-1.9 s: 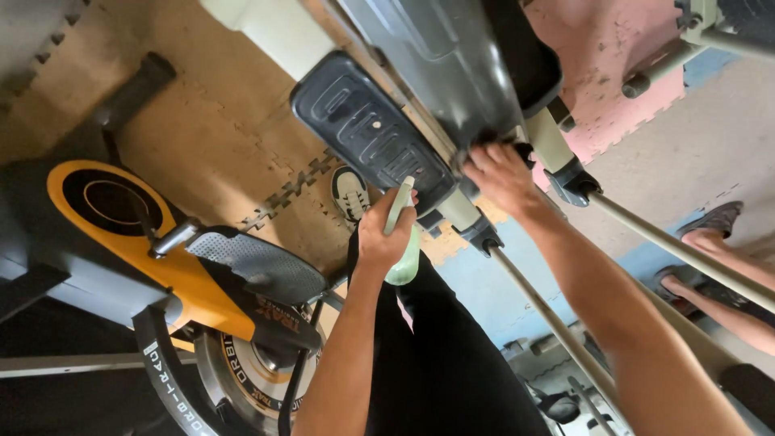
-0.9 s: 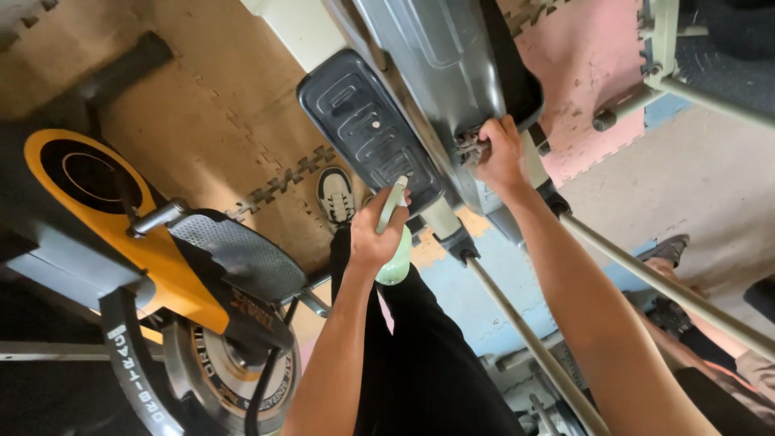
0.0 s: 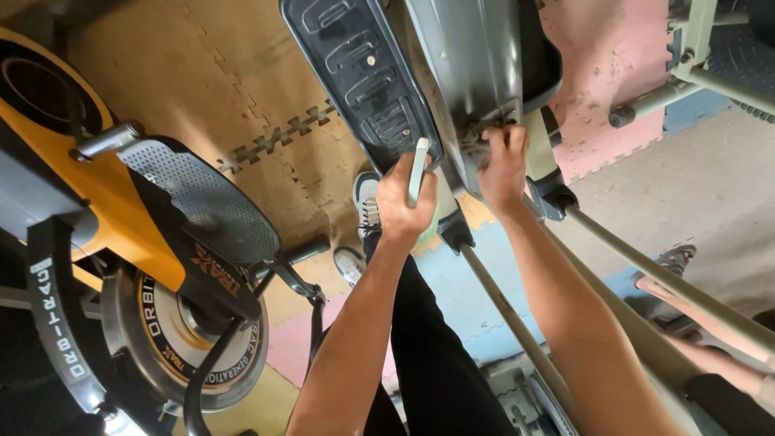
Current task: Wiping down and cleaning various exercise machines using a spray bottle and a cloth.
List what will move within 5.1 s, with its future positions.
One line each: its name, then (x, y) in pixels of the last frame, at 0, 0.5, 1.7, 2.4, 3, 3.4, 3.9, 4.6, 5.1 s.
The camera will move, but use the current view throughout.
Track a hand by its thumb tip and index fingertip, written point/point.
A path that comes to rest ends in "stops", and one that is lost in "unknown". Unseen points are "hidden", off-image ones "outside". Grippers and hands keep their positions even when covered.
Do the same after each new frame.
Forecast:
pale green spray bottle: (419, 188) (400, 203) (398, 255) (426, 260) (420, 266) (423, 261) (408, 268) (412, 274) (417, 270)
gray-brown cleaning cloth: (484, 136) (434, 59) (457, 92) (455, 139) (453, 167) (458, 155) (441, 218) (427, 207) (420, 217)
left hand: (425, 171)/(424, 161) (405, 195)/(404, 173) (405, 243)/(407, 224) (429, 249)/(430, 230) (422, 260)/(422, 245) (424, 259)/(421, 242) (412, 266)/(409, 250) (417, 270)/(412, 255) (422, 269)/(417, 253)
right hand: (494, 157)/(487, 135) (464, 89)/(436, 63) (480, 103)/(454, 74) (490, 107)/(485, 100) (476, 166)/(461, 161) (472, 164)/(461, 151) (440, 222)/(441, 211) (433, 208)/(428, 203) (430, 220)/(426, 214)

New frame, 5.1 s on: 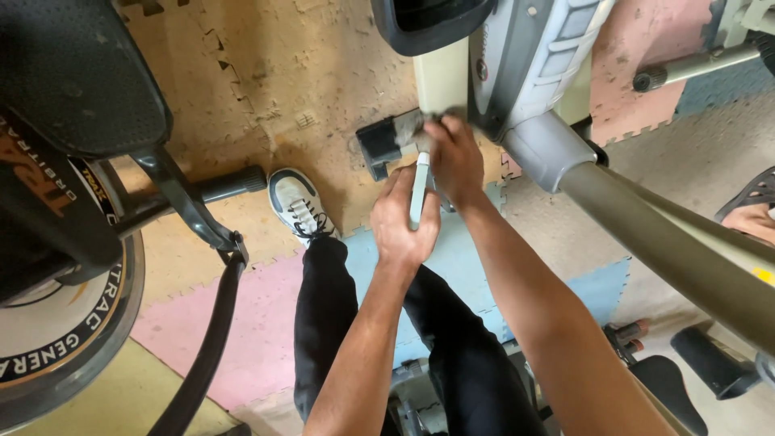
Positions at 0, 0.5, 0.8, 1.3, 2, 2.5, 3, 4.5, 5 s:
pale green spray bottle: (419, 196) (406, 228) (418, 295) (402, 347) outside outside outside outside outside
gray-brown cleaning cloth: (419, 128) (437, 133) (439, 168) (437, 171) (451, 331) (520, 326) (487, 278) outside outside
left hand: (429, 193)/(422, 166) (416, 221)/(414, 200) (420, 281)/(414, 252) (400, 333)/(393, 311) outside outside outside/(480, 408) outside outside
right hand: (434, 137)/(430, 123) (447, 144)/(449, 123) (440, 190)/(452, 163) (440, 184)/(453, 167) (456, 328)/(454, 314) (536, 325)/(525, 309) (491, 273)/(478, 262) outside outside

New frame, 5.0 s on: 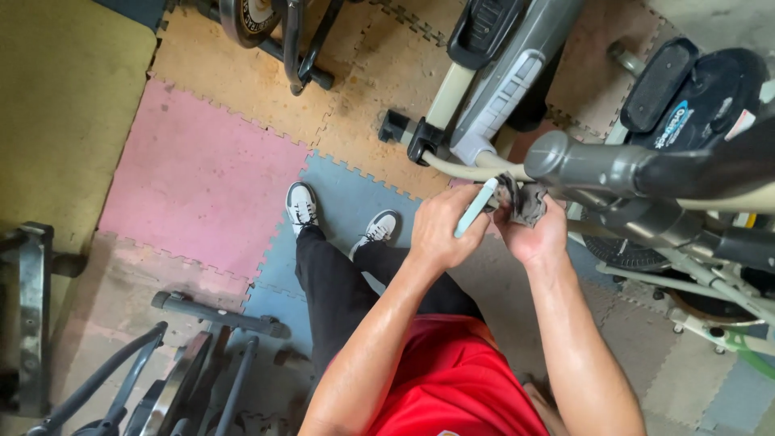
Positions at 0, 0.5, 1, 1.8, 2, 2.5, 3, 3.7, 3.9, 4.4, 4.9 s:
pale green spray bottle: (473, 211) (519, 249) (503, 311) (543, 332) (570, 351) (601, 371) (615, 358) (603, 361) (668, 358) (708, 381) (668, 397)
gray-brown cleaning cloth: (521, 200) (565, 240) (624, 208) (578, 147) (572, 140) (594, 210) (678, 197) (652, 218) (672, 212) outside outside
left hand: (484, 216)/(485, 194) (531, 259)/(530, 232) (521, 317)/(524, 286) (563, 339)/(560, 296) (587, 348)/(583, 309) (621, 367)/(609, 330) (632, 355)/(629, 316) (625, 355)/(625, 319) (688, 357)/(691, 320) (718, 373)/(730, 336) (676, 384)/(690, 349)
right hand: (537, 188)/(521, 175) (596, 222)/(581, 203) (583, 231)/(564, 195) (533, 194)/(539, 152) (526, 162)/(541, 143) (590, 240)/(574, 214) (641, 221)/(653, 185) (633, 246)/(637, 208) (651, 242)/(651, 203) outside outside

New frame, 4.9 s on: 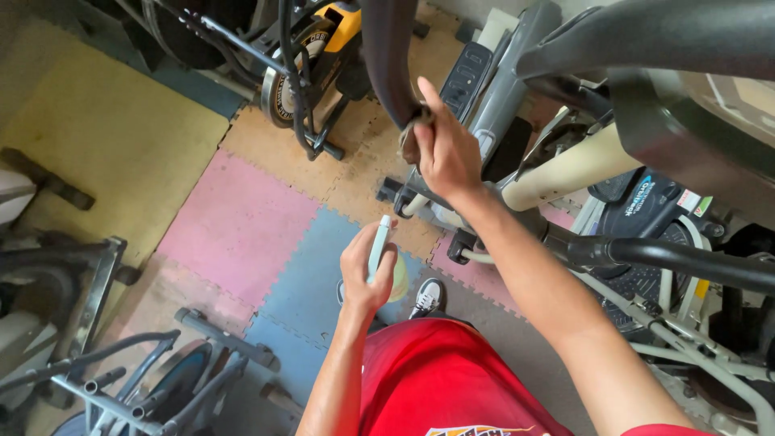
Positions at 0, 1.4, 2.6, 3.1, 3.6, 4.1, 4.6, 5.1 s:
pale green spray bottle: (383, 254) (334, 193) (426, 224) (441, 244) (425, 245) (469, 256) (486, 263) (478, 280)
gray-brown cleaning cloth: (414, 136) (393, 112) (459, 164) (474, 183) (487, 200) (510, 215) (532, 230) (518, 225)
left hand: (389, 248)/(391, 223) (342, 186)/(354, 157) (434, 219)/(441, 195) (453, 238)/(456, 220) (436, 241)/(440, 225) (479, 259)/(485, 239) (499, 257)/(501, 235) (490, 274)/(491, 259)
right hand: (421, 119)/(425, 98) (376, 113)/(410, 76) (456, 183)/(469, 149) (462, 186)/(467, 173) (476, 224)/(473, 199) (545, 198)/(537, 203) (506, 243)/(512, 220) (502, 246)/(501, 219)

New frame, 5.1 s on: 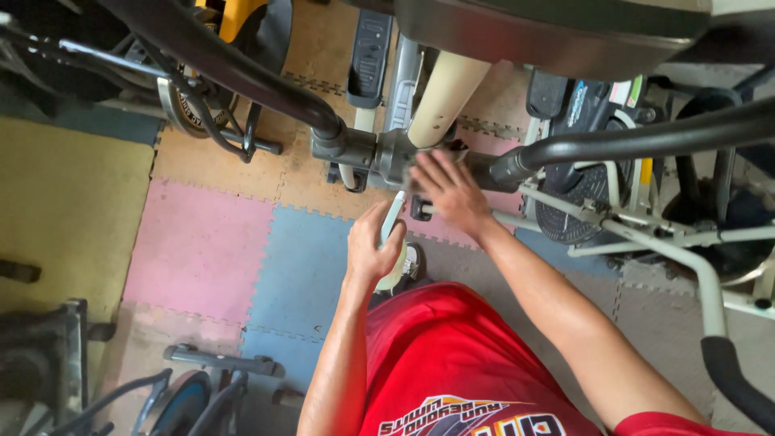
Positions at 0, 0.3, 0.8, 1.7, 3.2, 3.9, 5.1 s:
pale green spray bottle: (391, 234) (379, 254) (430, 260) (402, 271) (355, 254) (354, 248) (357, 246)
gray-brown cleaning cloth: (434, 167) (452, 147) (468, 184) (440, 245) (384, 169) (397, 173) (399, 173)
left hand: (400, 224)/(399, 209) (388, 243)/(390, 225) (442, 251)/(446, 235) (411, 255)/(403, 242) (358, 252)/(355, 241) (357, 246)/(354, 236) (359, 245)/(357, 234)
right hand: (426, 192)/(415, 166) (452, 151)/(459, 138) (476, 203)/(468, 182) (450, 243)/(440, 233) (386, 189)/(373, 177) (394, 186)/(385, 174) (396, 186)/(395, 180)

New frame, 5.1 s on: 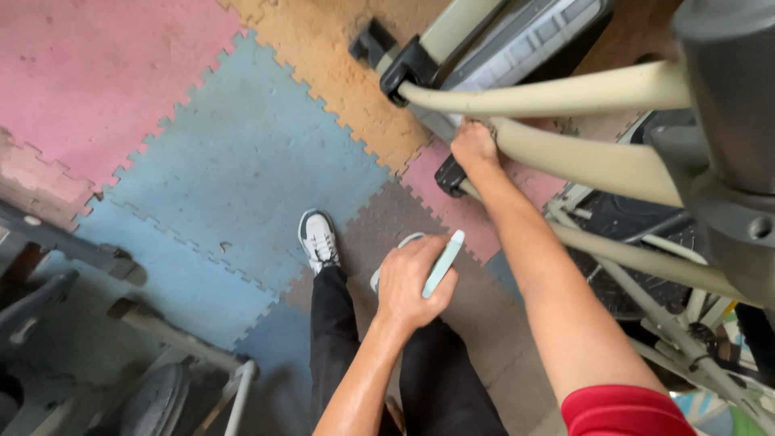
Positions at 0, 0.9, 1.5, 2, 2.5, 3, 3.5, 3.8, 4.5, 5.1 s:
pale green spray bottle: (441, 268) (445, 261) (476, 283) (445, 262) (435, 254) (442, 255) (440, 254) (469, 280) outside outside
gray-brown cleaning cloth: (484, 126) (487, 133) (527, 208) (502, 190) (483, 184) (507, 201) (480, 187) (517, 200) (704, 341) outside
left hand: (447, 271)/(449, 243) (453, 265)/(454, 239) (483, 287)/(481, 268) (462, 256)/(455, 255) (443, 255)/(441, 243) (451, 258)/(445, 247) (450, 255)/(445, 242) (479, 282)/(473, 266) outside/(668, 416) outside
right hand: (467, 143)/(470, 131) (475, 151)/(476, 135) (522, 223)/(521, 212) (497, 205)/(496, 197) (461, 186)/(461, 169) (512, 225)/(503, 208) (464, 195)/(468, 191) (505, 221)/(507, 211) (692, 370)/(690, 340) outside

